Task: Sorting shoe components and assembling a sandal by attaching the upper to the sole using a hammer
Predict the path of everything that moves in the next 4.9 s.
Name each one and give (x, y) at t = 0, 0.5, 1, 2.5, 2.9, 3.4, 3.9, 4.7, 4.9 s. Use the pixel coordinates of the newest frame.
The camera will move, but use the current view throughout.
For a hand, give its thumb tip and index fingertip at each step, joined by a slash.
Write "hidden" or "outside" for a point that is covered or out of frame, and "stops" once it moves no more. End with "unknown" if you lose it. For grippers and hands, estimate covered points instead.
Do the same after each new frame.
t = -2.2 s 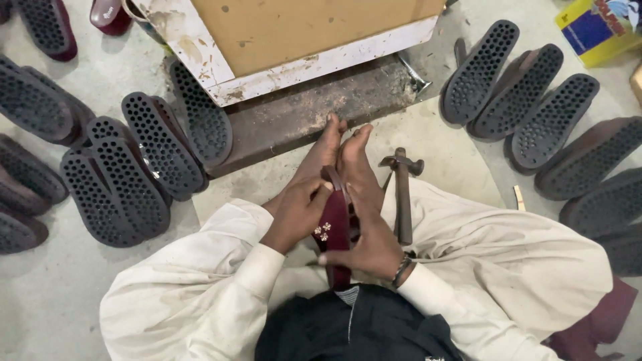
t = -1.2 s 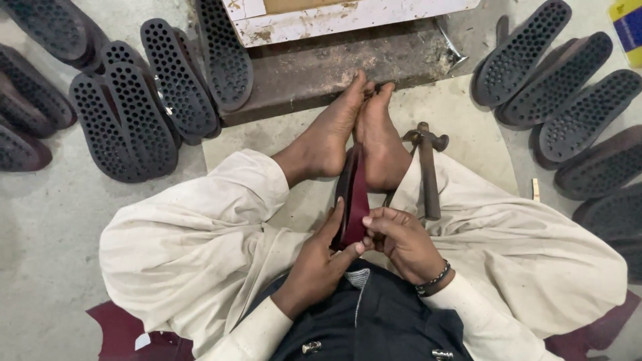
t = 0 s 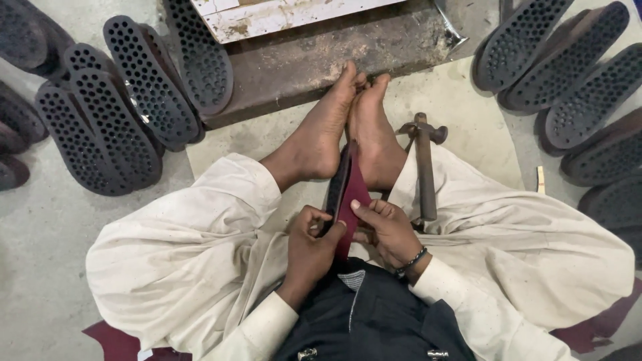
maroon slide sandal with flower decoration: (348, 201) (349, 200) (346, 208) (357, 209) (383, 212) (380, 235) (364, 230) (351, 223) (353, 230)
left hand: (341, 224)/(332, 216) (344, 207)/(339, 179) (336, 212)/(333, 183) (360, 170)/(357, 157) (384, 199)/(380, 181) (390, 220)/(380, 174) (358, 193)/(378, 156) (382, 66)/(379, 76) (357, 62)/(359, 74)
right hand: (350, 202)/(361, 215) (352, 200)/(363, 218) (365, 163)/(364, 150) (369, 162)/(371, 148) (398, 191)/(427, 183) (395, 199)/(410, 186) (405, 176)/(400, 156) (354, 186)/(362, 158) (360, 191)/(371, 179)

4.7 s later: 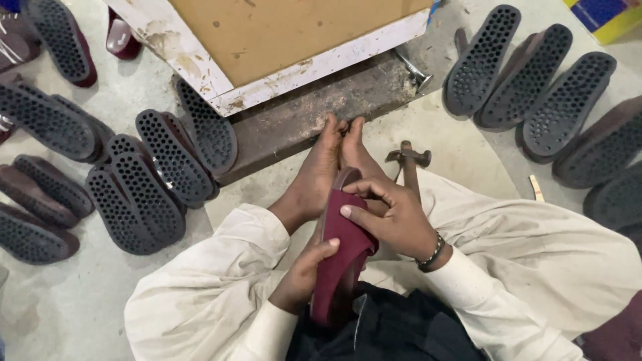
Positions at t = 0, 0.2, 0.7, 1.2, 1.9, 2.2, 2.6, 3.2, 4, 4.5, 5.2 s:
maroon slide sandal with flower decoration: (343, 246) (346, 251) (344, 249) (358, 245) (365, 245) (365, 243) (367, 249) (365, 252) (362, 258) (324, 242) (344, 241)
left hand: (341, 114)/(350, 119) (319, 115)/(332, 121) (304, 116)/(322, 122) (310, 115)/(327, 122) (315, 115)/(333, 122) (320, 113)/(336, 121) (320, 113)/(338, 120) (320, 115)/(337, 121) (326, 113)/(346, 119) (309, 158)/(348, 164) (328, 118)/(346, 123)
right hand: (340, 212)/(345, 188) (348, 216)/(357, 205) (360, 247)/(362, 247) (366, 212)/(372, 204) (372, 212)/(377, 195) (373, 216)/(380, 183) (376, 216)/(390, 188) (373, 218)/(384, 188) (364, 216)/(360, 192) (361, 186)/(365, 151) (374, 185)/(362, 150)

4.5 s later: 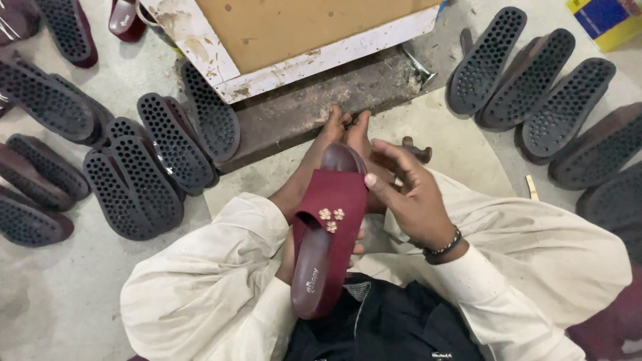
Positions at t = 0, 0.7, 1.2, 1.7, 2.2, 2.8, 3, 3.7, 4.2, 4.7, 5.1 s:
maroon slide sandal with flower decoration: (328, 231) (349, 229) (352, 229) (330, 241) (325, 218) (329, 185) (326, 184) (336, 221) (334, 197) (291, 193) (310, 154)
wooden-handled cobbler's hammer: (413, 153) (413, 153) (413, 153) (413, 153) (413, 153) (413, 153) (401, 184) (315, 182) (273, 235) (274, 268) (274, 270)
left hand: (318, 145)/(354, 154) (342, 103)/(356, 112) (328, 109)/(343, 116) (284, 196)/(307, 182) (306, 224)/(321, 212) (340, 209)/(326, 183) (326, 200)/(303, 170) (328, 241)/(337, 223) (332, 220)/(325, 197) (312, 210)/(321, 198) (314, 211)/(261, 164)
right hand: (369, 175)/(374, 141) (381, 175)/(370, 140) (381, 171)/(366, 150) (348, 180)/(328, 179) (349, 174)/(337, 175) (386, 173)/(393, 157) (400, 181)/(422, 163) (347, 219)/(343, 171) (325, 296)/(324, 202) (330, 257)/(324, 219) (368, 223)/(376, 182)

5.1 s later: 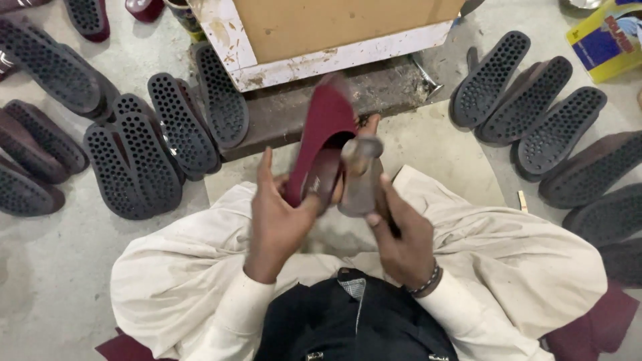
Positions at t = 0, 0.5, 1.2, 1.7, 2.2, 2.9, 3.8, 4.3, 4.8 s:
maroon slide sandal with flower decoration: (322, 148) (369, 251) (333, 271) (326, 272) (313, 230) (306, 230) (341, 264) (330, 265) (311, 137)
wooden-handled cobbler's hammer: (368, 191) hidden (324, 252) (319, 234) (315, 270) (390, 246) (416, 195) (440, 175) (480, 161)
left hand: (321, 204)/(273, 154) (391, 197)/(406, 156) (325, 177)/(330, 161) (309, 175)/(312, 160) (284, 172)/(286, 167) (280, 157)/(287, 142) (344, 179)/(344, 157) (351, 183)/(357, 164) (273, 141)/(241, 132)
right hand: (374, 217)/(385, 178) (422, 245)/(396, 125) (344, 264)/(325, 225) (346, 297)/(327, 219) (337, 307)/(326, 252) (394, 266)/(407, 277) (401, 208)/(388, 220) (439, 178)/(424, 200) (459, 171)/(435, 181)

